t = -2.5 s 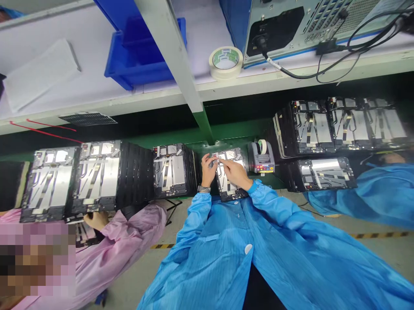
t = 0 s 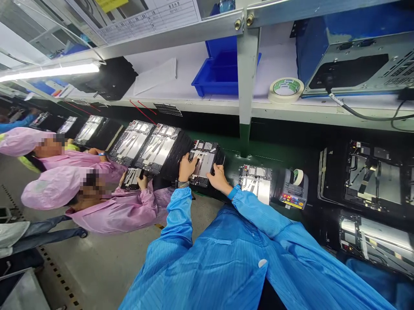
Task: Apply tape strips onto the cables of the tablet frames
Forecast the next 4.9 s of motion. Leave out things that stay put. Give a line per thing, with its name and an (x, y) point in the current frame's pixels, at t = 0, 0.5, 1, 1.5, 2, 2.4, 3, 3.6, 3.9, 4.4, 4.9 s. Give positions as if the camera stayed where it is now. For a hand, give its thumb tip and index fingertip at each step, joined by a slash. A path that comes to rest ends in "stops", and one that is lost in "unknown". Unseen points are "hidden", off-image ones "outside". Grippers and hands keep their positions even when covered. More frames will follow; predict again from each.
small white tape strip: hidden hidden hidden hidden hidden hidden hidden (288, 206) (288, 207) (286, 208) (294, 196)
small white tape strip: hidden hidden hidden hidden hidden hidden hidden hidden hidden (293, 210) (301, 195)
left hand: (196, 157)/(191, 152) (180, 152)/(181, 146) (164, 137)/(160, 134) (165, 134)/(162, 129) (163, 134)/(162, 128) (162, 133)/(161, 131) (173, 146)/(171, 135) (240, 178)/(240, 175) (241, 179)/(241, 176) (245, 177)/(245, 173) (269, 178)/(264, 164)
right hand: (207, 173)/(210, 164) (284, 193)/(281, 190) (292, 197)/(291, 193) (301, 207)/(298, 204) (300, 205)/(298, 203) (301, 207)/(299, 205) (293, 215)/(291, 214) (291, 207)/(292, 210) (290, 206)/(292, 210) (285, 205)/(291, 210) (291, 199)/(303, 197)

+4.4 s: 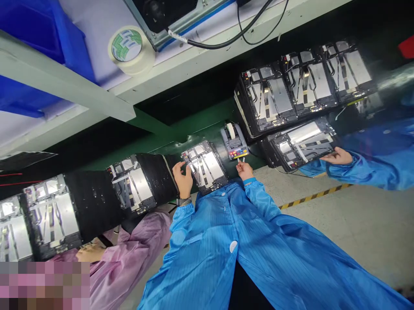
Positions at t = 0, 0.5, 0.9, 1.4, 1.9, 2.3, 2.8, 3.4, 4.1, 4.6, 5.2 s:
small white tape strip: (239, 161) (231, 154) (216, 137) (204, 148) (204, 146) hidden hidden hidden hidden hidden hidden
small white tape strip: (244, 159) (235, 151) (219, 126) (200, 126) (200, 129) (195, 135) (194, 135) (193, 132) (210, 128) (191, 142) (172, 151)
left hand: (188, 167)/(186, 163) (208, 151)/(196, 142) (210, 146)/(200, 138) (207, 149)/(201, 142) (206, 150)/(201, 143) (206, 150)/(200, 143) (207, 149)/(200, 143) (207, 149)/(200, 143) (209, 152)/(200, 144) (180, 153)/(179, 149) (188, 160)/(184, 157)
right hand: (237, 160)/(243, 161) (229, 159)/(238, 151) (213, 141)/(219, 129) (209, 147)/(201, 127) (211, 143)/(202, 131) (208, 148)/(198, 136) (206, 149)/(198, 136) (205, 151)/(196, 134) (207, 147)/(210, 130) (200, 160)/(195, 144) (188, 157)/(176, 150)

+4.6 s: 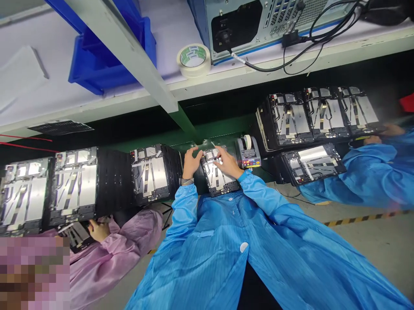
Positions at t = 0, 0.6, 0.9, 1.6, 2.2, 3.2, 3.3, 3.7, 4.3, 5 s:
small white tape strip: (213, 144) (193, 148) (195, 148) (202, 147) (203, 163) stops
left hand: (200, 152)/(199, 148) (204, 161)/(200, 157) (204, 160)/(200, 157) (204, 160)/(199, 158) (203, 161)/(199, 156) (204, 161)/(203, 157) stops
right hand: (217, 161)/(216, 146) (207, 157)/(197, 148) (207, 157)/(197, 149) (207, 159)/(202, 149) (209, 165)/(206, 161) (208, 164)/(207, 159) (207, 165)/(205, 160) (207, 165)/(205, 161) (210, 164)/(206, 163) (212, 164)/(205, 161)

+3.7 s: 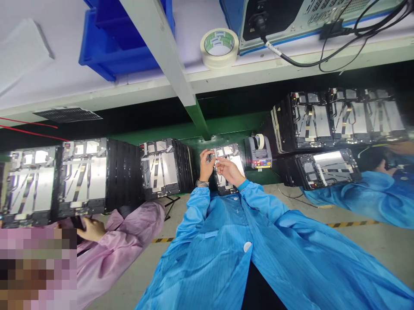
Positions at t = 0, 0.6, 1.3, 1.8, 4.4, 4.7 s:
tablet frame with silver plate: (228, 171) (228, 171) (228, 171) (229, 170) (156, 168) (156, 168)
right hand: (220, 163)/(217, 159) (221, 162)/(218, 161) (224, 162)/(216, 158) (238, 161)/(231, 158) (262, 168)/(262, 170) (262, 171)/(264, 173)

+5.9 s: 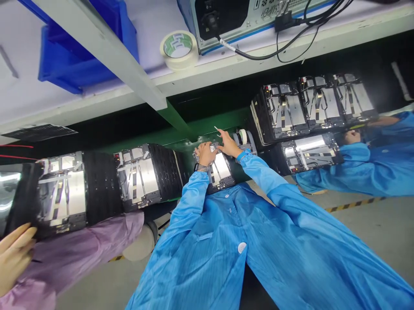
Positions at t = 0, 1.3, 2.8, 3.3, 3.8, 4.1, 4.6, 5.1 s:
small white tape strip: (216, 128) (209, 134) (197, 149) (188, 145) (188, 148) (192, 147) (198, 162) (198, 159)
left hand: (216, 149)/(212, 143) (217, 150)/(210, 145) (192, 156)/(190, 153) (199, 158)/(195, 156) stops
right hand: (219, 147)/(217, 129) (217, 150)/(210, 135) (206, 159)/(199, 149) (201, 154)/(192, 147) (201, 155)/(190, 149) (203, 155)/(193, 147) (202, 164)/(199, 159) (204, 157)/(200, 157)

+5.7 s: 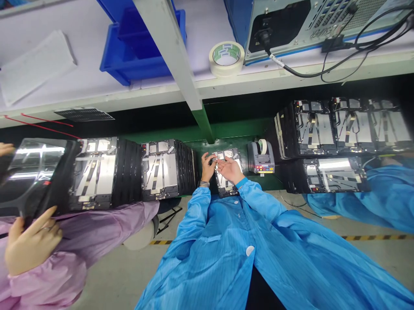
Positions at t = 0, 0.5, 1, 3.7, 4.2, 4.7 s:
left hand: (216, 160)/(217, 158) (216, 161)/(217, 158) (218, 159)/(216, 158) (217, 172)/(228, 172) unknown

